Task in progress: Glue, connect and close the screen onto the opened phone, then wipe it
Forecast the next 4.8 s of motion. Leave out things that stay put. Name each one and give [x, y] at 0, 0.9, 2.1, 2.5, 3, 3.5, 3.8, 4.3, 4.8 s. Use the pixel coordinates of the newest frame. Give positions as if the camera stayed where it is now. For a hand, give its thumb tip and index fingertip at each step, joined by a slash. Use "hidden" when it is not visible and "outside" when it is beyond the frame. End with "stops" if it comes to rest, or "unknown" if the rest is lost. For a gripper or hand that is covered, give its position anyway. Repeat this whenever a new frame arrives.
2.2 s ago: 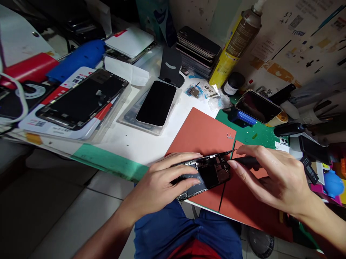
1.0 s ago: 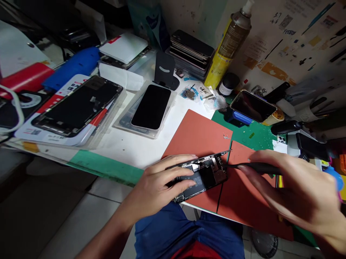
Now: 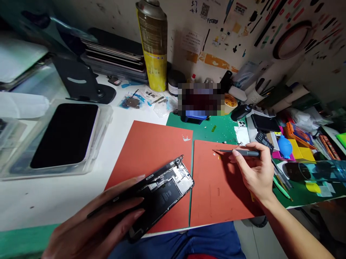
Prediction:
opened phone with raised screen: [161, 196] [147, 207] stops
dark gray precision screwdriver: [240, 153] [187, 190] [188, 196] [190, 197] [188, 197] [217, 180] [215, 178] [209, 178] [206, 180]
left hand: [130, 214]/[139, 201] [140, 212]/[141, 215] [139, 211]/[140, 215] [138, 212]/[140, 214] [141, 214]/[140, 215] [119, 209]/[146, 194] [116, 210]/[146, 195] [122, 209]/[146, 192] [120, 209]/[146, 194]
right hand: [234, 156]/[246, 148] [187, 191]/[193, 173] [182, 200]/[196, 183] [181, 203]/[197, 183] [181, 201]/[196, 183] [210, 190]/[220, 171] [208, 187]/[217, 169] [202, 186]/[206, 170] [200, 186]/[202, 172]

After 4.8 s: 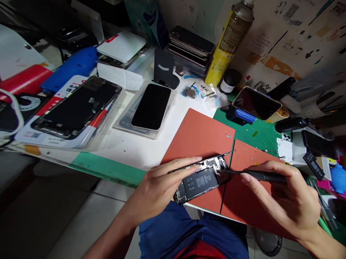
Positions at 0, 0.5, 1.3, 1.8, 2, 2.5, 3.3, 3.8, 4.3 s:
dark gray precision screwdriver: [258, 176] [256, 176] [241, 171] [243, 170] [244, 172] [245, 173] [287, 184] [295, 166] [289, 161]
left hand: [177, 173]/[201, 168] [177, 173]/[200, 168] [178, 172]/[201, 168] [177, 173]/[201, 167] [177, 173]/[201, 167] [177, 173]/[200, 168] [178, 172]/[200, 167] [176, 175]/[194, 165] unknown
right hand: [246, 179]/[257, 167] [248, 178]/[255, 170] [236, 177]/[234, 172] [241, 173]/[238, 174] [240, 174]/[237, 175] [240, 174]/[236, 179] [280, 189]/[279, 177] [290, 165]/[307, 163] [287, 161]/[302, 159]

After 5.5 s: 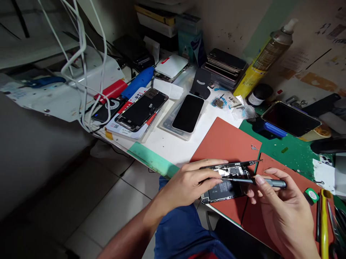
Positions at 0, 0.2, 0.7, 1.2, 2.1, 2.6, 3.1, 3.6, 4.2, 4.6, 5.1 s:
dark gray precision screwdriver: [256, 182] [258, 183] [260, 184] [266, 189] [270, 192] [275, 193] [290, 185] [287, 183] [274, 169] [277, 171] [277, 171]
left hand: [220, 180]/[225, 181] [220, 180]/[225, 181] [218, 180]/[225, 181] [219, 179]/[225, 182] [219, 180]/[227, 180] [220, 181]/[226, 180] [208, 172]/[226, 172] stops
right hand: [259, 179]/[265, 171] [261, 180]/[268, 172] [260, 183]/[271, 174] [260, 188]/[277, 179] [260, 196]/[279, 180] [270, 197]/[291, 181] [276, 184]/[296, 167] [276, 182]/[288, 166] [265, 171]/[268, 169] [271, 172]/[270, 169] [272, 173]/[270, 171]

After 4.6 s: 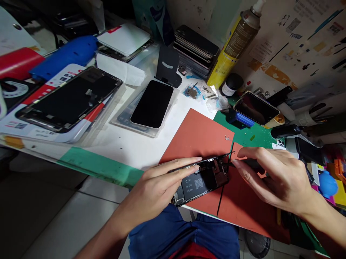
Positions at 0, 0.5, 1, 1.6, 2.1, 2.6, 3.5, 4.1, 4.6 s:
right hand: [242, 164]/[240, 162] [242, 165]/[241, 164] [243, 165]/[239, 162] [242, 167]/[237, 162] [241, 168]/[237, 165] [244, 170]/[241, 167] [243, 174]/[242, 176] [246, 164]/[247, 162] [243, 162]/[246, 163]

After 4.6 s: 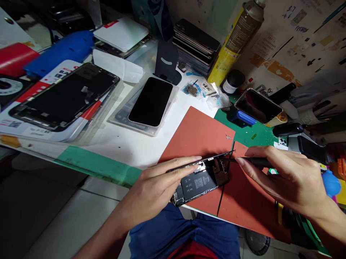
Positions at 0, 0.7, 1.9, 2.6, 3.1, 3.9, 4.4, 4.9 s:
dark gray precision screwdriver: [254, 161] [254, 163] [254, 163] [249, 160] [248, 161] [247, 160] [266, 190] [262, 183]
left hand: [178, 173]/[200, 168] [177, 173]/[199, 168] [178, 173]/[198, 168] [178, 173]/[200, 168] [177, 172]/[200, 168] [178, 172]/[200, 168] [177, 172]/[199, 166] [176, 172]/[193, 165]
right hand: [245, 161]/[247, 163] [248, 165]/[249, 165] [248, 166]/[248, 167] [251, 168]/[240, 160] [244, 166]/[241, 161] [239, 164]/[237, 161] [273, 204]/[281, 204] [267, 173]/[260, 172]

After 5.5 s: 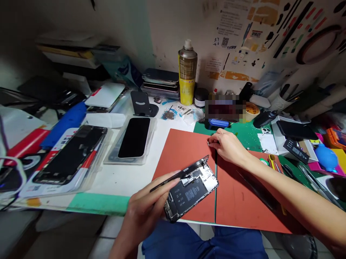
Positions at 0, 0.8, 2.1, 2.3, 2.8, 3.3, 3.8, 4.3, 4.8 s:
opened phone with raised screen: [190, 191] [183, 195] [184, 192] stops
small metal bracket: [209, 141] [189, 182] [192, 177] [192, 178] [190, 179] stops
right hand: [213, 142]/[210, 145] [195, 183]/[195, 185] [191, 209]/[187, 201] [189, 210]/[187, 202] [191, 214]/[185, 202] [187, 212]/[184, 201] stops

